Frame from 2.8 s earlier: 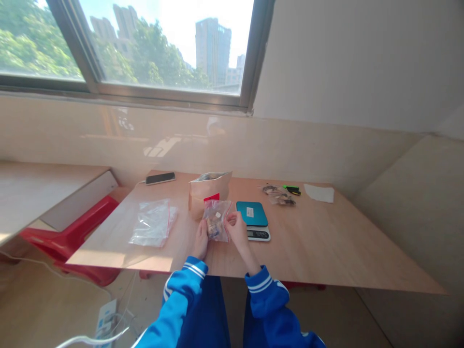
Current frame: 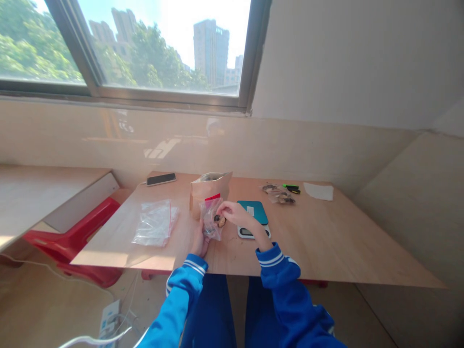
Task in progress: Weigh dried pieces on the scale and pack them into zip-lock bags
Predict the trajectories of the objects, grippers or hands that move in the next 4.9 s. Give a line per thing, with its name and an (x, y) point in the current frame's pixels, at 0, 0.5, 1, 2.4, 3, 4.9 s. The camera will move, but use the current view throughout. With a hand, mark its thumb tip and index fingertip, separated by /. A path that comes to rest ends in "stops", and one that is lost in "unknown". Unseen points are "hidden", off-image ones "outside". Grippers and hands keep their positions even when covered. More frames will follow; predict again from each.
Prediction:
clear zip-lock bag: (212, 220) (212, 221) hidden (219, 220) (216, 218) (156, 226)
bunch of dried slices: (219, 220) (224, 220) (225, 170) hidden hidden hidden
bunch of dried slices: hidden hidden hidden (226, 226) (219, 172) hidden
right hand: (225, 211)/(217, 213) (220, 225)/(214, 225) (221, 171)/(219, 169) (218, 229)/(215, 230) (221, 177)/(217, 175) (278, 208)/(276, 201)

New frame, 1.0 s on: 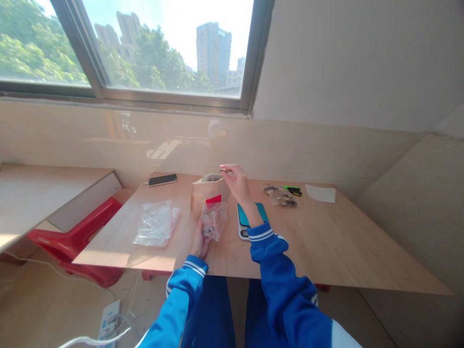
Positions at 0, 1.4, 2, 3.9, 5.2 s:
clear zip-lock bag: hidden (220, 222) (217, 220) (157, 227) (156, 224)
clear zip-lock bag: (285, 200) (285, 200) (285, 200) (286, 202) (248, 232)
bunch of dried slices: hidden (227, 228) (220, 174) hidden hidden
right hand: (223, 172)/(221, 170) (219, 231)/(216, 231) (223, 178)/(219, 177) (279, 210)/(277, 203) (257, 201)/(254, 203)

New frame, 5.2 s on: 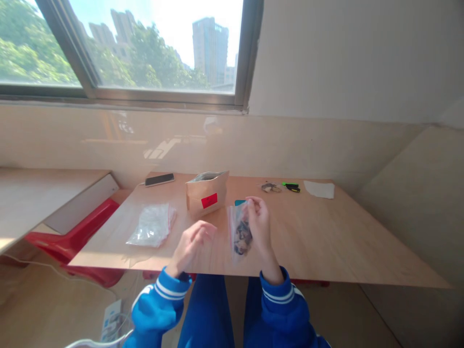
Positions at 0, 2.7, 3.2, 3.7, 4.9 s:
clear zip-lock bag: (241, 231) (207, 227) (205, 225) hidden (204, 226)
bunch of dried slices: hidden (208, 225) (212, 214) (220, 184) hidden
left hand: (201, 225)/(207, 230) (198, 221)/(204, 221) (199, 220)/(205, 214) unknown
right hand: (251, 199)/(248, 201) (205, 234)/(205, 224) (214, 221)/(216, 208) (220, 192)/(225, 180) (207, 240)/(201, 237)

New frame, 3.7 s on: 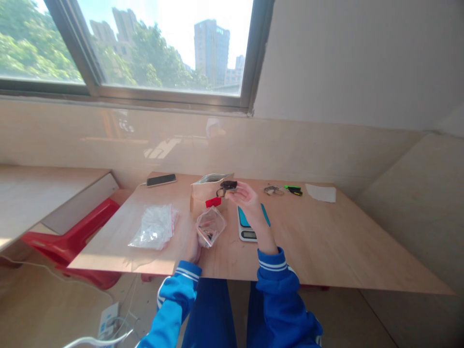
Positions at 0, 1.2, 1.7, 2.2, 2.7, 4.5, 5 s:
clear zip-lock bag: hidden (210, 229) (210, 230) (218, 224) (216, 224) (206, 228) (159, 216)
bunch of dried slices: hidden (211, 233) (220, 227) (224, 224) (228, 221) hidden hidden
right hand: (226, 195)/(231, 183) (212, 243)/(205, 240) (212, 233)/(215, 235) unknown

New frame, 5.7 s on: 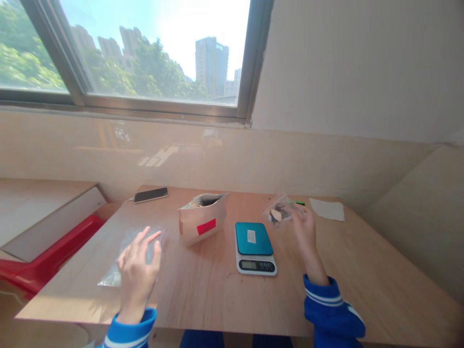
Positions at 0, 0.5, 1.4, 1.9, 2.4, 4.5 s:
clear zip-lock bag: (278, 211) (234, 290) (244, 298) (226, 294) (208, 271) (205, 260)
bunch of dried slices: hidden hidden hidden hidden (213, 261) (208, 202)
left hand: (161, 245)/(163, 236) (229, 283)/(226, 283) (213, 294)/(209, 295) (213, 278)/(220, 269) (198, 255)/(205, 247) (197, 252)/(203, 243)
right hand: (289, 209)/(292, 204) (247, 258)/(259, 250) (271, 267)/(267, 273) (256, 271)/(260, 260) (214, 276)/(205, 254) (211, 206)/(203, 199)

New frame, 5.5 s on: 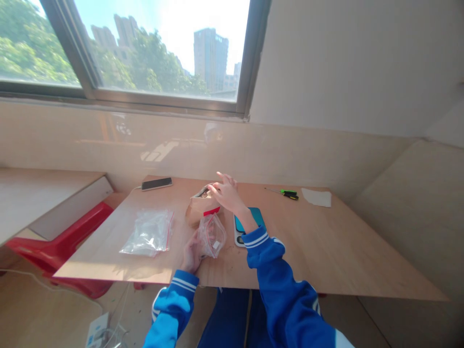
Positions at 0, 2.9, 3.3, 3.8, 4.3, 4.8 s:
clear zip-lock bag: (211, 236) (209, 235) (208, 233) (214, 236) (149, 232) (150, 232)
bunch of dried slices: hidden (215, 238) (208, 179) hidden hidden hidden
left hand: (201, 239)/(207, 225) (203, 234)/(206, 226) (200, 232)/(207, 225) (204, 233)/(211, 226) (141, 222)/(135, 218) (165, 230)/(168, 220)
right hand: (210, 185)/(210, 189) (211, 242)/(204, 241) (214, 181)/(213, 169) (240, 240)/(233, 237) (271, 248)/(265, 245) (280, 254)/(273, 249)

